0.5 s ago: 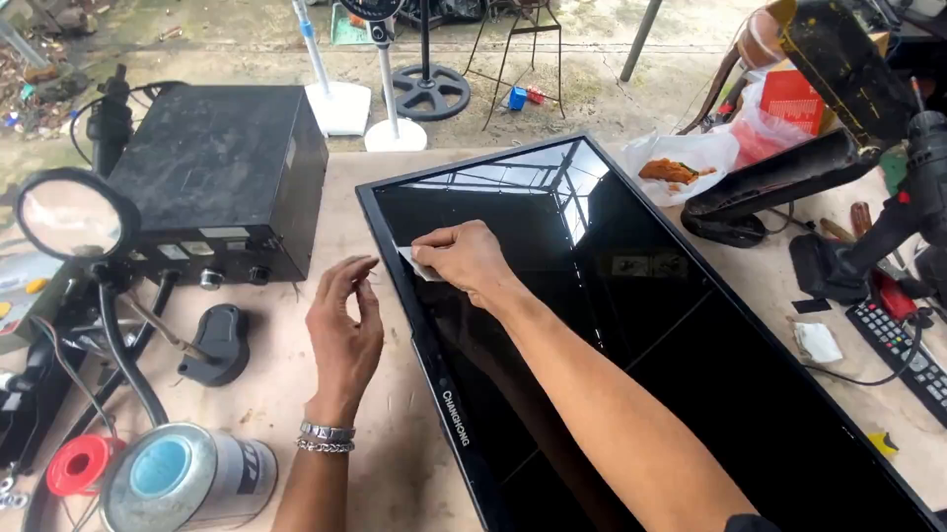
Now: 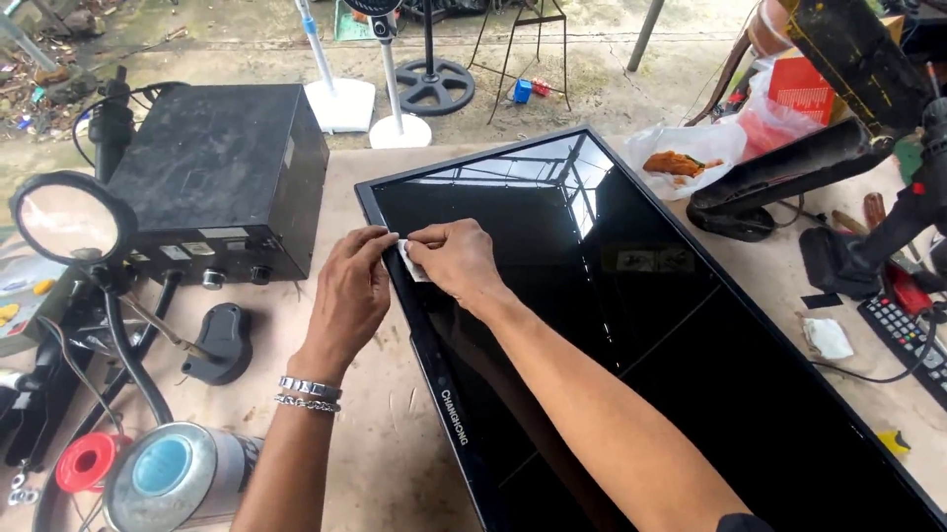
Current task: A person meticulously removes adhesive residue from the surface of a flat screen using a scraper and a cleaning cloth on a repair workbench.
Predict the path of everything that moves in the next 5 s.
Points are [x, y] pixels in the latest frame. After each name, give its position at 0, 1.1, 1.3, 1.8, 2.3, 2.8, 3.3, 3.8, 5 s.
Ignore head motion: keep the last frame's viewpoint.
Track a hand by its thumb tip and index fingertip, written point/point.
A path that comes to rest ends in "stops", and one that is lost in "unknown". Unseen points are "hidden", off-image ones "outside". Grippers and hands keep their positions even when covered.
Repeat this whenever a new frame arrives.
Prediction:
small flat metal scraper blade: [411, 260] [451, 241] [464, 231] [423, 257] [436, 274] [417, 265] [427, 294] [425, 259] [428, 262]
left hand: [376, 260]/[401, 238] [354, 281]/[357, 257] [440, 303]/[423, 262] [390, 469]/[406, 445] [396, 461]/[405, 436] [399, 466]/[409, 442] [397, 473]/[409, 447] [403, 468]/[409, 444] [405, 464]/[412, 442]
right hand: [415, 245]/[412, 236] [465, 235]/[448, 223] [477, 226]/[463, 215] [427, 252]/[415, 245] [443, 267]/[430, 260] [417, 266]/[415, 258] [431, 300]/[425, 292] [431, 250]/[419, 248] [435, 253]/[421, 253]

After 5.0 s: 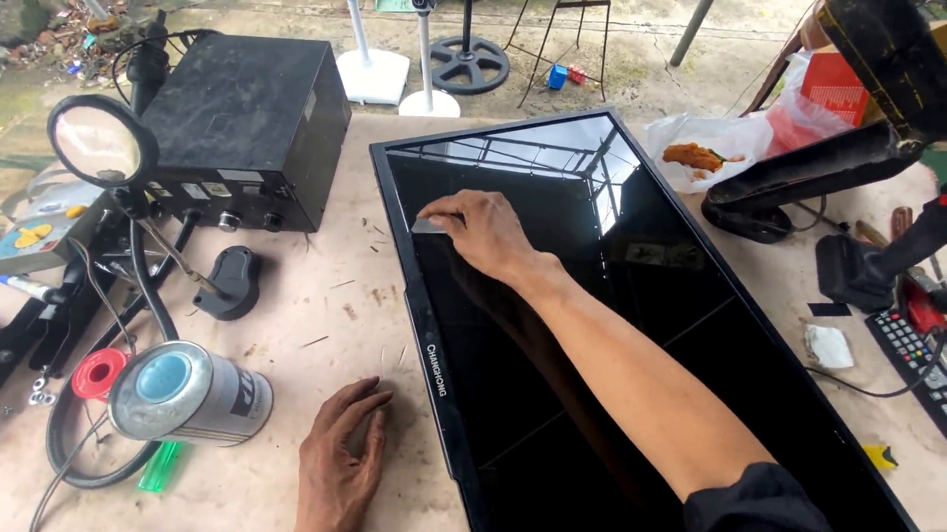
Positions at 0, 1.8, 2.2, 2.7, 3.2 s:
small flat metal scraper blade: [428, 226] [462, 338] [449, 352] hidden hidden
left hand: [384, 413]/[393, 395] outside [381, 310]/[380, 291] [394, 292]/[396, 277] [391, 293]/[397, 277]
right hand: [435, 217]/[422, 217] [470, 351]/[464, 330] [458, 368]/[455, 346] [449, 367]/[444, 344] [434, 333]/[429, 312]

